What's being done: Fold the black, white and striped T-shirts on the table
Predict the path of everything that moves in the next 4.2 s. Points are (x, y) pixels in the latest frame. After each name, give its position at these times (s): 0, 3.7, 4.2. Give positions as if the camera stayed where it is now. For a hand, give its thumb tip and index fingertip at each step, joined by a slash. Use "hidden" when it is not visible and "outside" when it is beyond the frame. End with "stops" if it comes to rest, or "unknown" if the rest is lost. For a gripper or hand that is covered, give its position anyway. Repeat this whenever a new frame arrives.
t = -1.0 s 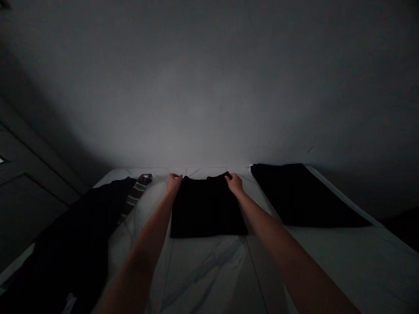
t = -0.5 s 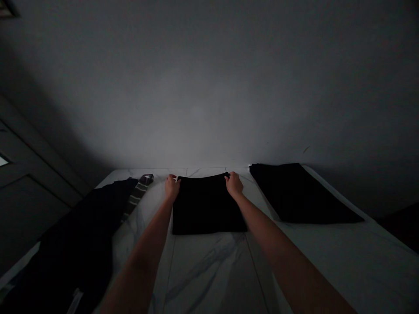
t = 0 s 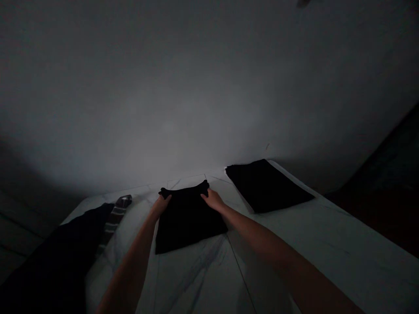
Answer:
black T-shirt: (189, 217) (268, 187) (268, 187)
dark navy T-shirt: (56, 266) outside outside
right hand: (202, 195)/(204, 193) (162, 284)/(160, 295) (178, 235)/(179, 234)

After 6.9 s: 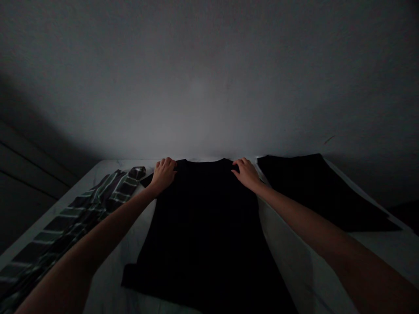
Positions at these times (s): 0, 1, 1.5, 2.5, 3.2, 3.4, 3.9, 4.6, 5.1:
dark navy T-shirt: (206, 227) (208, 248) (208, 280) (206, 242) (208, 245) (210, 247) (208, 240) (207, 245) (219, 258)
left hand: (173, 173)/(174, 169) outside outside (148, 176)/(150, 173) (182, 184)/(180, 177) (181, 185)/(179, 177) (174, 168)/(173, 165) (187, 208)/(183, 195) (133, 310)/(130, 294)
right hand: (235, 172)/(233, 169) outside outside (253, 173)/(254, 175) unknown

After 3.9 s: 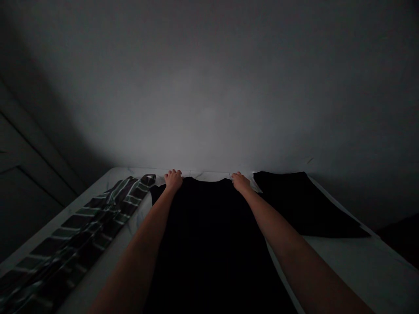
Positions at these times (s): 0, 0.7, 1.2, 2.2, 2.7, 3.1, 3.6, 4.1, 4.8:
dark navy T-shirt: (211, 246) (212, 247) (228, 256) (225, 260) (228, 260) (229, 268) (214, 266) (209, 253) (236, 269)
left hand: (182, 177)/(180, 174) (194, 212)/(191, 200) (148, 298)/(145, 284) outside/(257, 312) outside outside outside/(114, 313) outside outside
right hand: (236, 180)/(233, 179) (211, 205)/(211, 194) outside outside outside outside (172, 195)/(170, 196) (166, 183)/(162, 182) (209, 183)/(206, 183)

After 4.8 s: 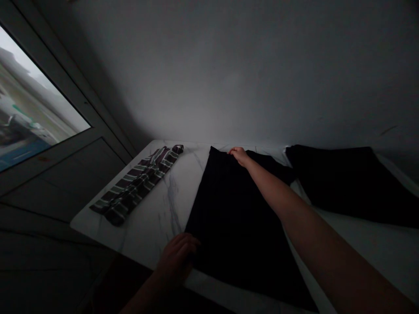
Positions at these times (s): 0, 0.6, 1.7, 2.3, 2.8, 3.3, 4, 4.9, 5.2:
dark navy T-shirt: (242, 218) (239, 215) (240, 212) (240, 212) (237, 213) (242, 205) (224, 207) stops
left hand: (188, 255)/(195, 258) (206, 175)/(209, 176) (219, 166)/(224, 162) (202, 234)/(215, 222) (280, 165)/(275, 164) (296, 173)/(296, 170) (230, 155)/(227, 152) (223, 157)/(226, 154) (233, 160)/(235, 153)
right hand: (230, 154)/(227, 153) (226, 156)/(228, 152) (204, 194)/(204, 180) (193, 283)/(185, 255) (278, 233)/(276, 221) (277, 232)/(276, 232) (236, 240)/(233, 227) (234, 245)/(228, 236) (240, 159)/(240, 153)

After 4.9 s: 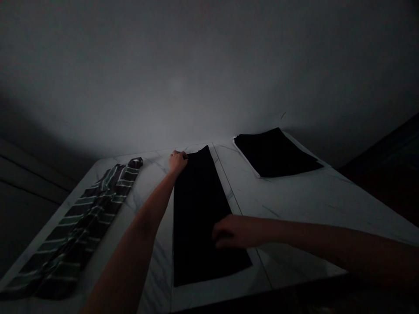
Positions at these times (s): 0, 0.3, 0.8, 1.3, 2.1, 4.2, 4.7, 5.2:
dark navy T-shirt: (202, 209) (201, 206) (201, 206) (201, 206) (203, 233) (249, 122) (278, 150) (269, 153)
left hand: (187, 160)/(189, 157) (196, 160)/(196, 154) (197, 163)/(196, 155) (201, 232)/(205, 210) (175, 309)/(196, 306) (231, 118)/(228, 118) (263, 159)/(251, 151) (252, 144)/(248, 135)
right hand: (218, 239)/(211, 233) (202, 159)/(201, 153) (199, 161)/(202, 154) (217, 248)/(207, 220) (263, 290)/(245, 296) (264, 106)/(262, 108) (292, 147)/(293, 148) (273, 133)/(274, 135)

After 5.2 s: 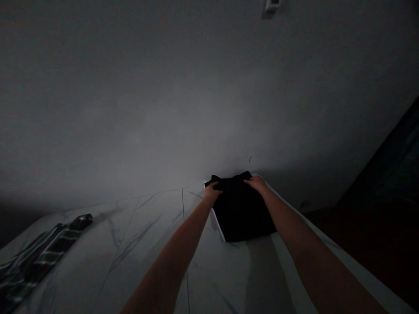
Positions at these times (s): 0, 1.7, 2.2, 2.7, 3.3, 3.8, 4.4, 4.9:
dark navy T-shirt: (240, 204) (211, 199) (236, 211) stops
striped T-shirt: (39, 255) (39, 255) (39, 255) outside outside outside hidden outside
left hand: (222, 193)/(218, 182) (214, 185)/(209, 179) (133, 210)/(137, 203) (72, 283)/(76, 274) (126, 256)/(135, 246) (125, 248)/(125, 246) outside (61, 212)/(59, 214)

